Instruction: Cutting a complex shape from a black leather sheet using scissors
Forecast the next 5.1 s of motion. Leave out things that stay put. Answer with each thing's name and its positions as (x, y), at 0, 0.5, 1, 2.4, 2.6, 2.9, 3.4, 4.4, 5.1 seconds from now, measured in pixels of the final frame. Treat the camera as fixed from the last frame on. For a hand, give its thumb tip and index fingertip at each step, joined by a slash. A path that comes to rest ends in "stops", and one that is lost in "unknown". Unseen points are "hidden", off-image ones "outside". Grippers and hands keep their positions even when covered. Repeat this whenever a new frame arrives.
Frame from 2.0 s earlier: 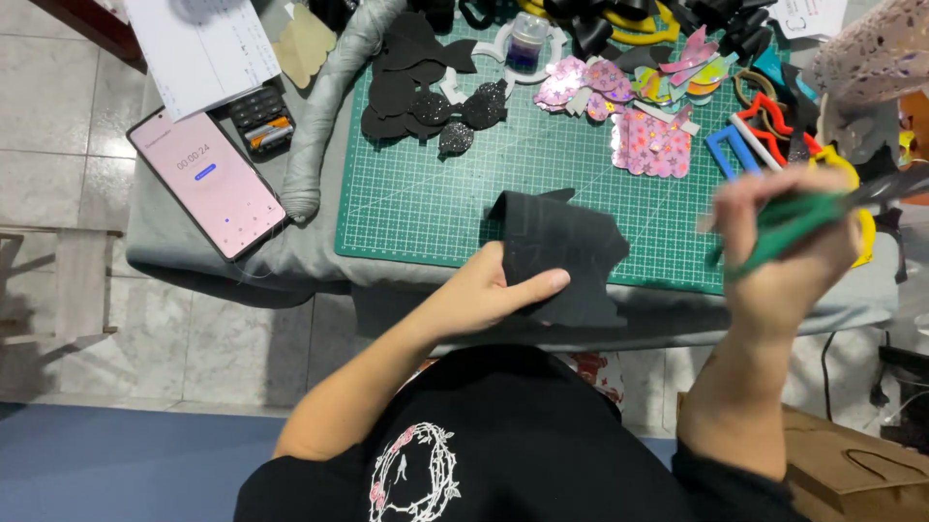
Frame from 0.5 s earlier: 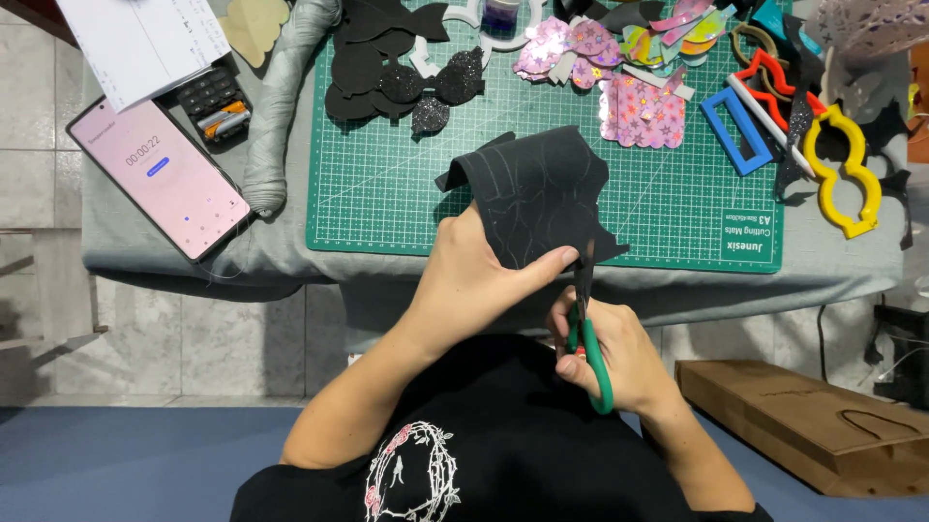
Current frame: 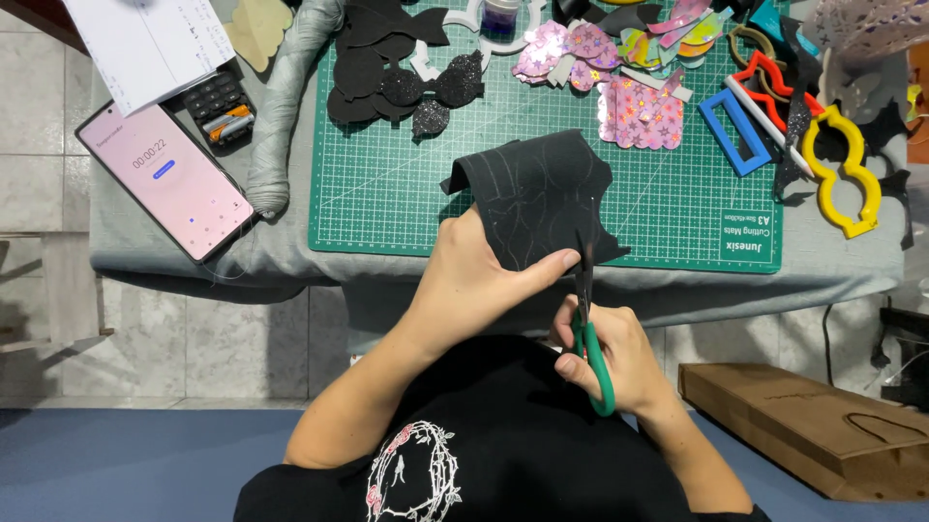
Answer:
black leather sheet: (540, 210) (546, 213) (542, 193) (529, 193) (526, 186) (523, 186) (525, 183) (538, 185) (552, 188)
green-handled scissors: (585, 309) (589, 307) (599, 291) (592, 282) (597, 281) (596, 281) (598, 283) (597, 297) (601, 305)
left hand: (570, 253)/(531, 221) (570, 254)/(540, 218) (580, 248)/(546, 220) (579, 245)/(564, 270) (582, 251)/(566, 268) (569, 256)/(546, 238) (568, 258)/(540, 217) (565, 258)/(533, 207) (567, 268)/(541, 215)
right hand: (553, 367)/(568, 347) (558, 375)/(558, 350) (588, 364)/(555, 339) (564, 342)/(555, 333) (569, 345)/(554, 324) (575, 341)/(558, 328) (579, 355)/(556, 334) (586, 373)/(567, 350) (601, 384)/(587, 360)

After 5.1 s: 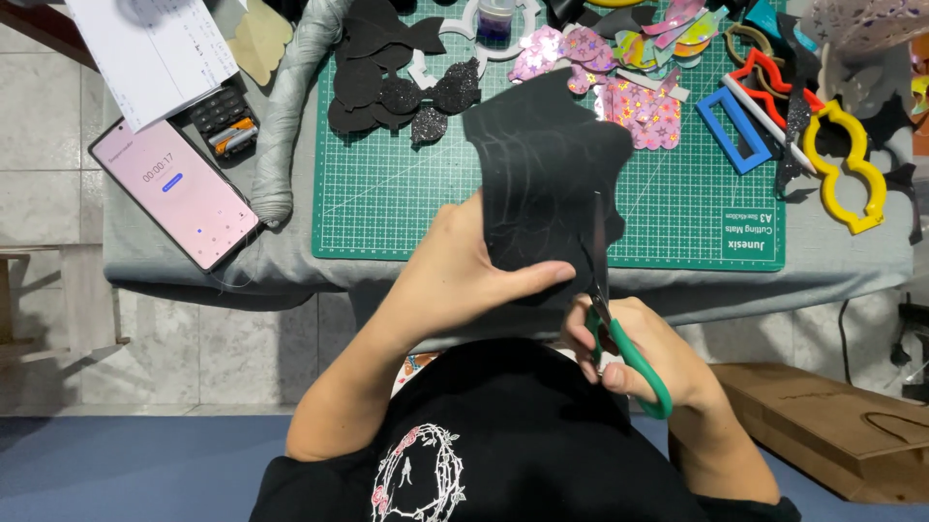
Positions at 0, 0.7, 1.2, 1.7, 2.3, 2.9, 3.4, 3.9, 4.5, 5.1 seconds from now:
black leather sheet: (549, 188) (559, 196) (564, 202) (569, 207) (545, 204) (545, 202) (539, 204) (541, 207) (545, 192) (536, 198)
green-handled scissors: (601, 304) (604, 308) (607, 312) (610, 313) (590, 302) (591, 299) (586, 297) (588, 295) (613, 284) (616, 272)
left hand: (565, 268)/(539, 215) (561, 274)/(542, 213) (563, 283)/(557, 207) (563, 286)/(562, 207) (558, 263)/(541, 198) (561, 268)/(538, 209) (559, 265)/(527, 217) (559, 269)/(528, 225) (572, 242)/(548, 191) (580, 251)/(550, 212)
right hand: (602, 383)/(589, 359) (599, 390)/(609, 364) (614, 380)/(617, 352) (608, 379)/(626, 352) (561, 366)/(569, 350) (557, 355)/(557, 363) (548, 344)/(554, 347) (553, 346)/(558, 348) (550, 335)/(548, 352) (560, 322)/(553, 334)

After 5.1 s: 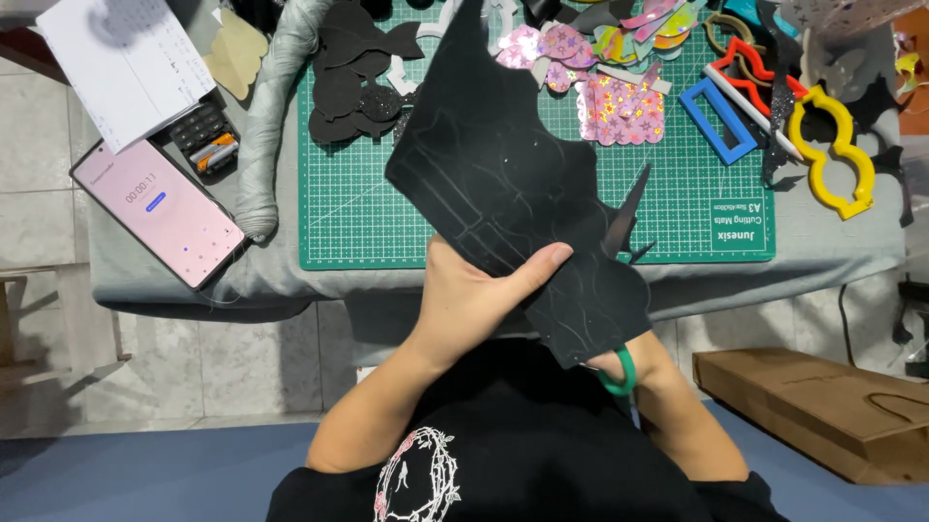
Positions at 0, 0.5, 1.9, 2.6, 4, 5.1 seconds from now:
black leather sheet: (520, 203) (513, 203) (529, 197) (531, 189) (554, 183) (571, 193)
green-handled scissors: (605, 273) (601, 266) (601, 271) (603, 277) (606, 292) (614, 299)
left hand: (566, 255)/(536, 215) (558, 248)/(526, 207) (565, 244)/(531, 190) (555, 248)/(531, 188) (560, 250)/(544, 189) (562, 267)/(557, 183)
right hand: (550, 326)/(545, 338) (582, 320)/(580, 323) (563, 343)/(572, 332) (563, 337)/(563, 317) (587, 347)/(606, 337) (607, 354)/(630, 341)

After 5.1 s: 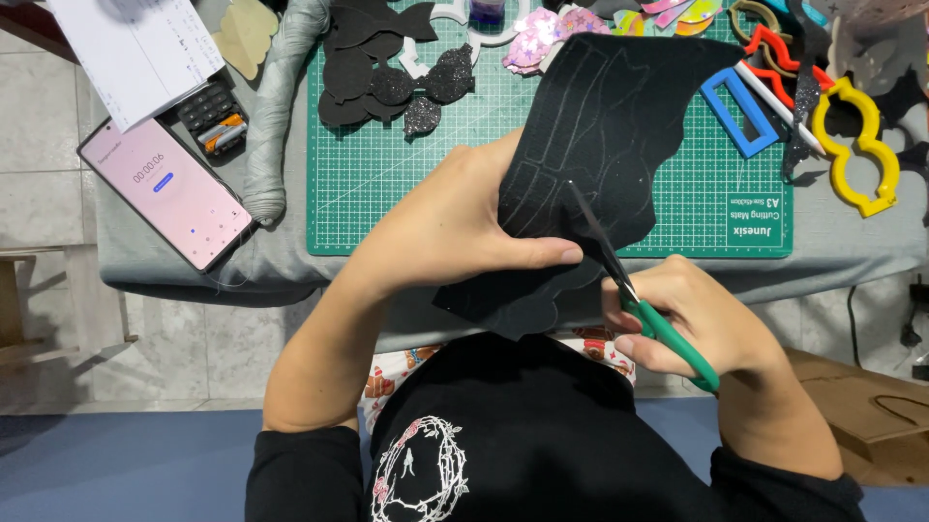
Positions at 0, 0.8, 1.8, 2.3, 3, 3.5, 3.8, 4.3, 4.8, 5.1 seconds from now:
black leather sheet: (588, 177) (560, 193) (557, 192) (555, 199) (569, 206) (569, 231) (569, 228) (571, 234) (571, 235) (563, 234)
green-handled scissors: (626, 289) (601, 278) (602, 267) (602, 264) (606, 255) (608, 255) (606, 249) (610, 240) stops
left hand: (576, 253)/(574, 166) (572, 232)/(557, 164) (576, 238)/(546, 179) (575, 244)/(544, 186) (560, 195)/(544, 202) (564, 208)/(554, 207) (581, 197)/(571, 191) (574, 203)/(563, 187) (572, 208)/(562, 188) (565, 203)/(558, 188)
right hand: (617, 344)/(641, 332) (574, 342)/(549, 284) (547, 328)/(539, 298) (546, 320)/(546, 292) (545, 314)/(549, 289) (548, 299)/(549, 280) (579, 295)/(576, 282) (598, 312)/(592, 301) (566, 296)/(558, 285) (571, 307)/(562, 298)

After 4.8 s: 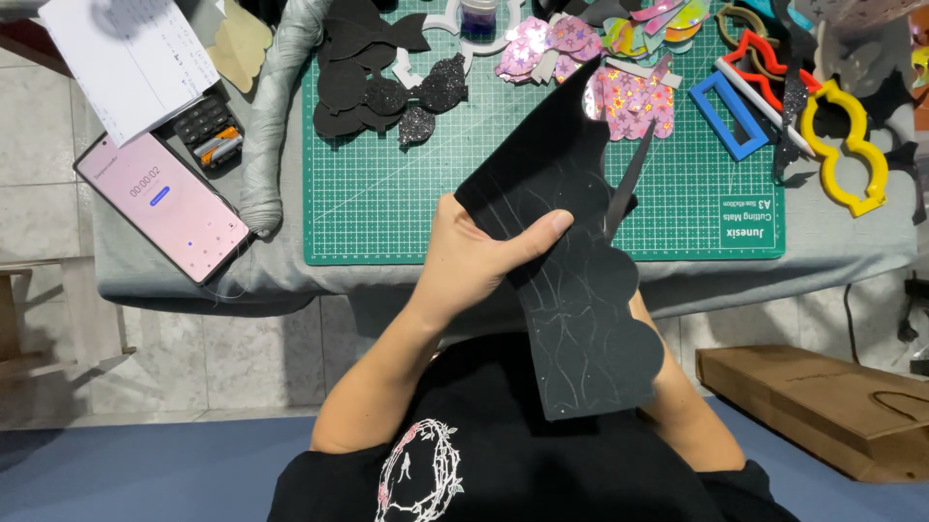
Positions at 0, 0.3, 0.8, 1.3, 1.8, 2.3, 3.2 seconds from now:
black leather sheet: (566, 246) (559, 246) (554, 244) (548, 216) (546, 210) (549, 208) (560, 206)
green-handled scissors: (607, 246) (605, 249) (603, 254) (605, 261) (602, 264) (606, 269) (612, 270)
left hand: (567, 220)/(556, 200) (560, 215)/(552, 201) (566, 225)/(556, 207) (562, 224)/(555, 206) (556, 228)/(547, 215) (561, 231)/(552, 228) (571, 233)/(552, 241)
right hand: (563, 305)/(555, 293) (568, 316)/(559, 306) (568, 327)/(557, 316) (566, 329)/(585, 326) (568, 330)/(581, 323) (573, 332)/(583, 310) (587, 330)/(603, 314)

